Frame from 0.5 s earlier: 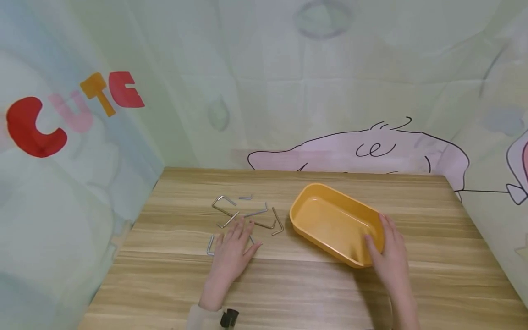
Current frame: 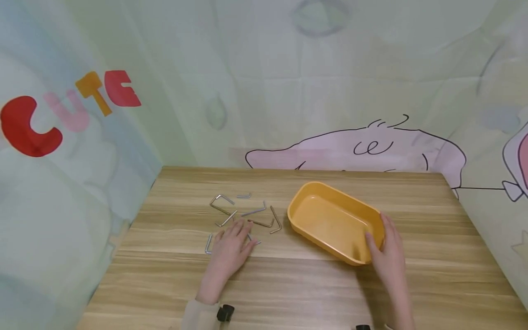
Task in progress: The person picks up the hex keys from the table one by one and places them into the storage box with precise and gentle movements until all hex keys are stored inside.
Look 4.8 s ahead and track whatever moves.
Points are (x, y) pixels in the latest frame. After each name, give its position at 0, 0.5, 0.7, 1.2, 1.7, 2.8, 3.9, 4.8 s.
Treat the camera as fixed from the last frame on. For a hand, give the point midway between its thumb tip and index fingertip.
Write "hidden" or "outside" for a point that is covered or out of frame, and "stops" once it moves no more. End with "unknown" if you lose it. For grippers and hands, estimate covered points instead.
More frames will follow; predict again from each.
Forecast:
right hand: (362, 221) (365, 219) (367, 218) (370, 220) (371, 223) stops

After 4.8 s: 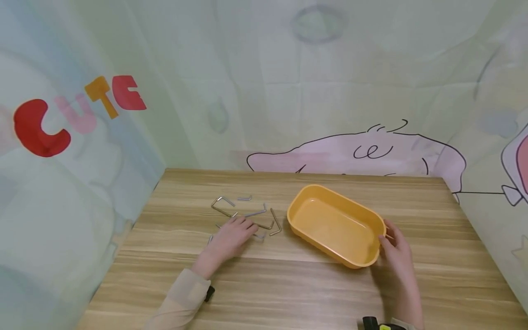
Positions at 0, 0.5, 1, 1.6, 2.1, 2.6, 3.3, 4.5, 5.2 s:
silver hex key: (256, 236) (270, 230) (303, 225) (318, 221) (321, 221) (319, 223) stops
left hand: (243, 231) (259, 225) (285, 222) (301, 216) (301, 215) (299, 218) (300, 219) (302, 214) (298, 217)

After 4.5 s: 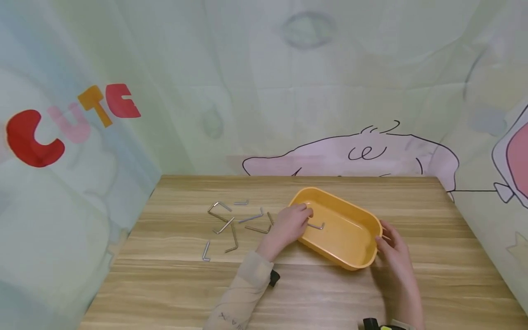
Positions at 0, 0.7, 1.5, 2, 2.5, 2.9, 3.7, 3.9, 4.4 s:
left hand: (299, 217) (294, 220) (278, 229) (265, 234) (252, 237) (242, 240) (231, 243) (229, 245) (226, 247)

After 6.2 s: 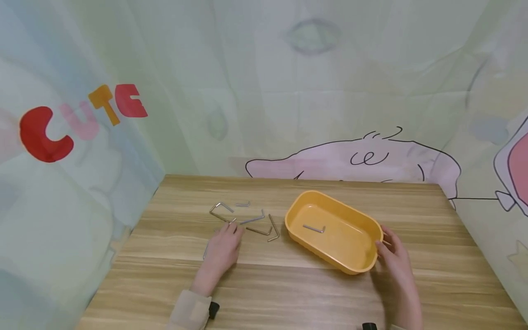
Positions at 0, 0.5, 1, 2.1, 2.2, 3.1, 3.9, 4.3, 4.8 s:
brass-colored hex key: hidden hidden (243, 238) hidden hidden (312, 228) (320, 236) (320, 238) (318, 240)
left hand: (231, 233) (229, 231) (235, 229) (263, 224) (266, 223) (294, 218) (304, 225) stops

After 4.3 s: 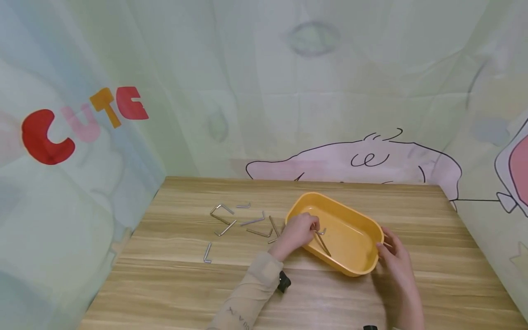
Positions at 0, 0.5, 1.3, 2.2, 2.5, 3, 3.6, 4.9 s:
left hand: (303, 230) (303, 231) (302, 224) (285, 223) (277, 222) (265, 225) (253, 230) (246, 230)

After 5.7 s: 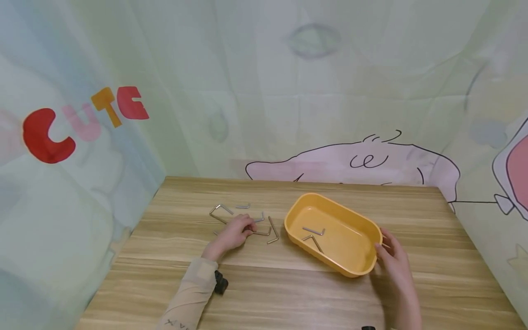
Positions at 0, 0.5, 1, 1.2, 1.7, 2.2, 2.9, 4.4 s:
brass-colored hex key: (260, 233) (260, 231) (260, 229) (261, 230) (265, 227) (275, 224) (296, 224) (335, 243)
left hand: (245, 230) (246, 229) (247, 228) (248, 227) (250, 225) (258, 222) (278, 222) (314, 237)

